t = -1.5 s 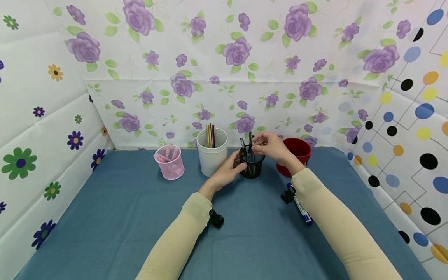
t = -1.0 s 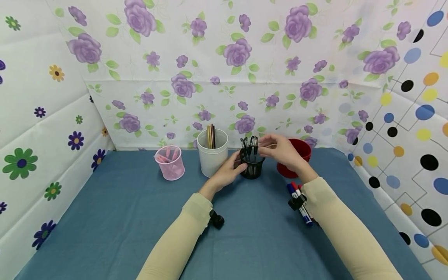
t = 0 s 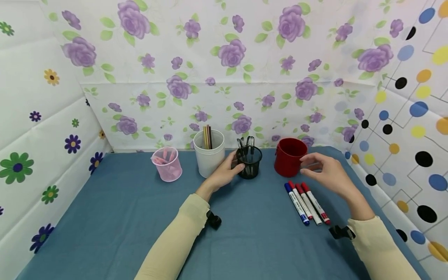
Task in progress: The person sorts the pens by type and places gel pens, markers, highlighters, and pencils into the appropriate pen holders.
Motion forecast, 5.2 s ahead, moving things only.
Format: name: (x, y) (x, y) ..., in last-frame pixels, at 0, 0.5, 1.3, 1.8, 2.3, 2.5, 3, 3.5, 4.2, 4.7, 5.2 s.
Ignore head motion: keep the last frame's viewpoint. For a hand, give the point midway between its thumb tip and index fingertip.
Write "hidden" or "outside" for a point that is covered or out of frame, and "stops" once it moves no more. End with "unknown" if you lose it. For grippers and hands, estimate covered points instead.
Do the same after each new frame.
left hand: (239, 155) (239, 153) (243, 149) (258, 149) (272, 153) (276, 154) (277, 152) (275, 148) stops
right hand: (296, 165) (303, 164) (310, 167) (310, 166) (311, 168) (310, 168) (309, 172) (300, 180) (290, 195) (288, 200) (288, 204)

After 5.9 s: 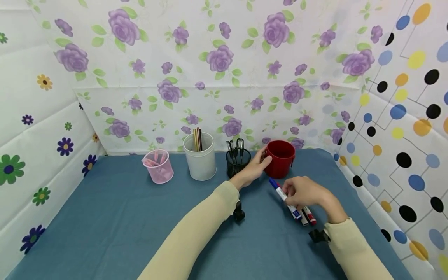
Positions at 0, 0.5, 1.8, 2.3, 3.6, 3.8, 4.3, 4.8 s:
blue-capped white marker: (284, 198) (302, 173) (290, 135) (286, 138) (278, 150) stops
slim red-capped white marker: (281, 199) (281, 199) (281, 199) (281, 199) (281, 199) (281, 199) (281, 199) (268, 200)
right hand: (280, 197) (297, 172) (286, 137) (282, 140) (290, 176) (287, 187) (281, 199) (275, 202)

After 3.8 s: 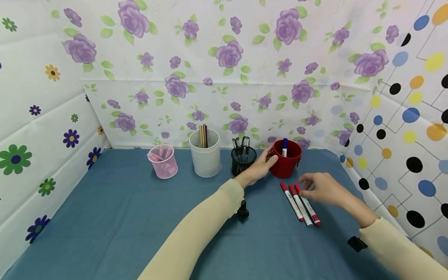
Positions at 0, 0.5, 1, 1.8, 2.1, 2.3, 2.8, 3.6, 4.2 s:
slim red-capped white marker: (292, 201) (292, 201) (286, 201) (292, 189) (306, 168) (312, 150) (305, 133) (294, 136) (291, 138)
right hand: (293, 187) (286, 199) (280, 202) (289, 193) (300, 172) (304, 156) (298, 138) (287, 139) (285, 141)

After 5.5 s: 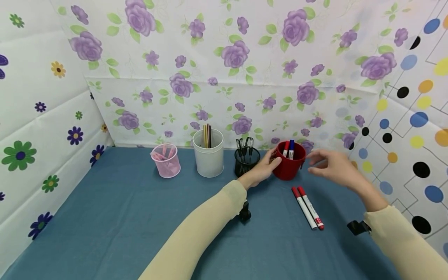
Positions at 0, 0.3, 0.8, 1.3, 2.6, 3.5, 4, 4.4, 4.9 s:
red-capped white marker: (304, 208) (304, 208) (304, 208) (304, 208) (309, 180) (317, 141) (311, 133) (304, 133) (296, 140)
right hand: (302, 164) (300, 180) (294, 199) (293, 200) (302, 175) (312, 139) (307, 132) (299, 133) (293, 139)

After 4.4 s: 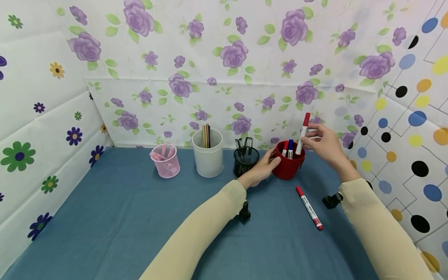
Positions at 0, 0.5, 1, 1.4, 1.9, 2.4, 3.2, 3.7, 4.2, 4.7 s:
red-capped white marker: (303, 133) (295, 140) (299, 154) stops
red-capped marker with red end: (309, 208) (309, 208) (309, 208) (309, 208) (309, 208) (309, 208) (307, 208) (303, 198) (308, 162) (305, 135)
right hand: (298, 133) (292, 138) (298, 140) (306, 146) (305, 174) (303, 196) (301, 202) (300, 194) (307, 162) (304, 137)

